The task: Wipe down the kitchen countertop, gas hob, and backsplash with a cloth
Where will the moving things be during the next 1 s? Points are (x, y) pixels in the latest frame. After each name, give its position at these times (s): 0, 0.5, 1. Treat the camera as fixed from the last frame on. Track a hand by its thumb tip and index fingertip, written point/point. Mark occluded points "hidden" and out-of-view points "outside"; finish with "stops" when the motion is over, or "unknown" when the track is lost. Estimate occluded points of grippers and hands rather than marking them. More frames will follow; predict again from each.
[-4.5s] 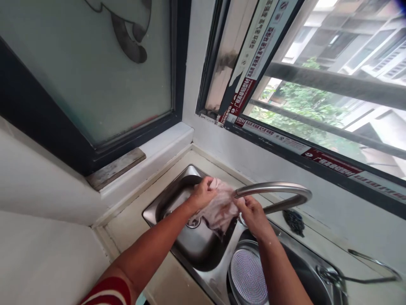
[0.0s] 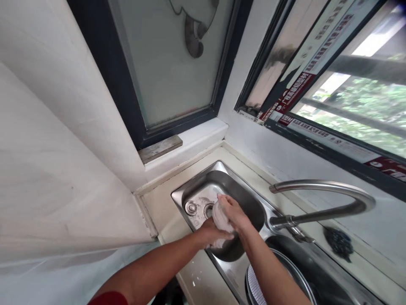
pink cloth with purple patch: (221, 222) (250, 241) (242, 239)
left hand: (238, 241)/(229, 222) (237, 240)/(271, 266) (260, 254)/(250, 258)

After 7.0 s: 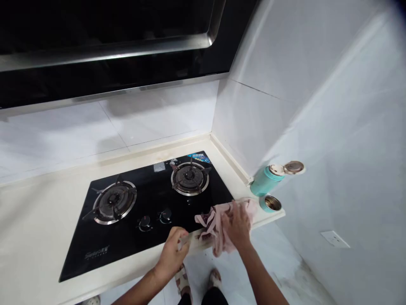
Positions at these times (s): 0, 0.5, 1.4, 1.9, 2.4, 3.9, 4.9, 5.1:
pink cloth with purple patch: (223, 224) (177, 251) (221, 181) (216, 193) (210, 207) (153, 184) (156, 179) (151, 180)
left hand: (188, 240)/(188, 237) (145, 261)/(142, 259) outside unknown
right hand: (222, 213)/(232, 203) (173, 282)/(165, 269) (209, 185)/(211, 176) unknown

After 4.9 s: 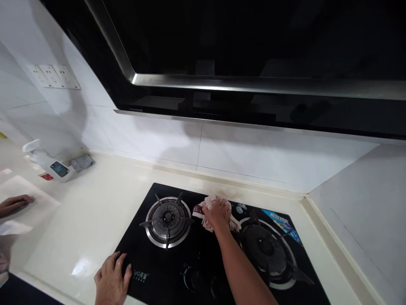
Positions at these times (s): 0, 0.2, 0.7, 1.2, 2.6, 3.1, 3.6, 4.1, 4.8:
pink cloth with purple patch: (216, 213) (211, 213) (215, 256) outside outside outside outside (207, 255) (205, 288)
right hand: (206, 207)/(219, 199) (197, 212)/(206, 198) (215, 256)/(220, 237) outside/(258, 292) outside outside outside/(206, 294) (206, 262)/(208, 248) outside

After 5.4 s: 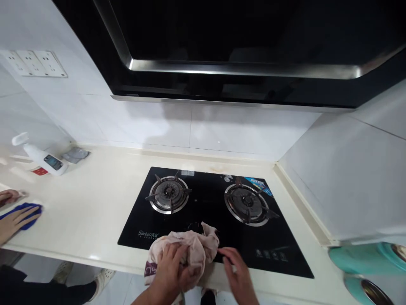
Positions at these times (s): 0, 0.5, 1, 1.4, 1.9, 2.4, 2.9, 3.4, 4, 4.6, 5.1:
pink cloth with purple patch: (183, 255) (158, 247) (179, 220) (184, 218) (111, 231) (156, 235) (118, 226) (129, 265) (190, 280) (203, 282) (288, 292)
left hand: (188, 267)/(190, 247) (159, 248)/(163, 236) (193, 209)/(193, 202) (198, 217)/(198, 208) (113, 230)/(110, 221) (180, 234)/(177, 226) (122, 224)/(115, 217) (146, 277)/(144, 266) outside/(203, 275) (164, 269)/(163, 254) (232, 289)/(233, 269)
right hand: (226, 259)/(219, 252) (243, 253)/(242, 245) (242, 252)/(242, 246) (243, 253)/(244, 246) (244, 255)/(244, 248) (243, 255)/(244, 248) (244, 255)/(245, 248) (245, 256)/(245, 250) (208, 279)/(205, 260) (205, 288)/(208, 277) (298, 287)/(297, 274)

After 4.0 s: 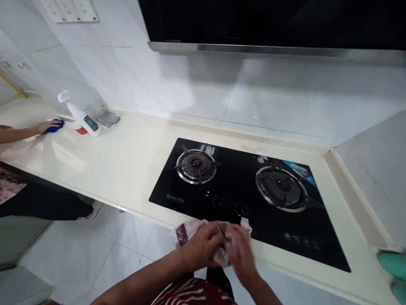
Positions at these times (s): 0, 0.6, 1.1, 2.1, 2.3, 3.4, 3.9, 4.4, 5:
pink cloth with purple patch: (213, 240) (224, 244) (311, 271) (338, 272) (265, 249) hidden (182, 238) (183, 239) (204, 225)
left hand: (222, 263)/(225, 239) (189, 226)/(188, 215) (251, 255)/(255, 240) (255, 245)/(258, 238) (253, 243)/(256, 238) (257, 247)/(259, 239) (172, 237)/(168, 227) (180, 230)/(182, 225) (216, 259)/(231, 241)
right hand: (231, 243)/(228, 228) (225, 248)/(228, 241) (325, 270)/(325, 259) (319, 262)/(340, 262) (262, 264)/(266, 251) unknown

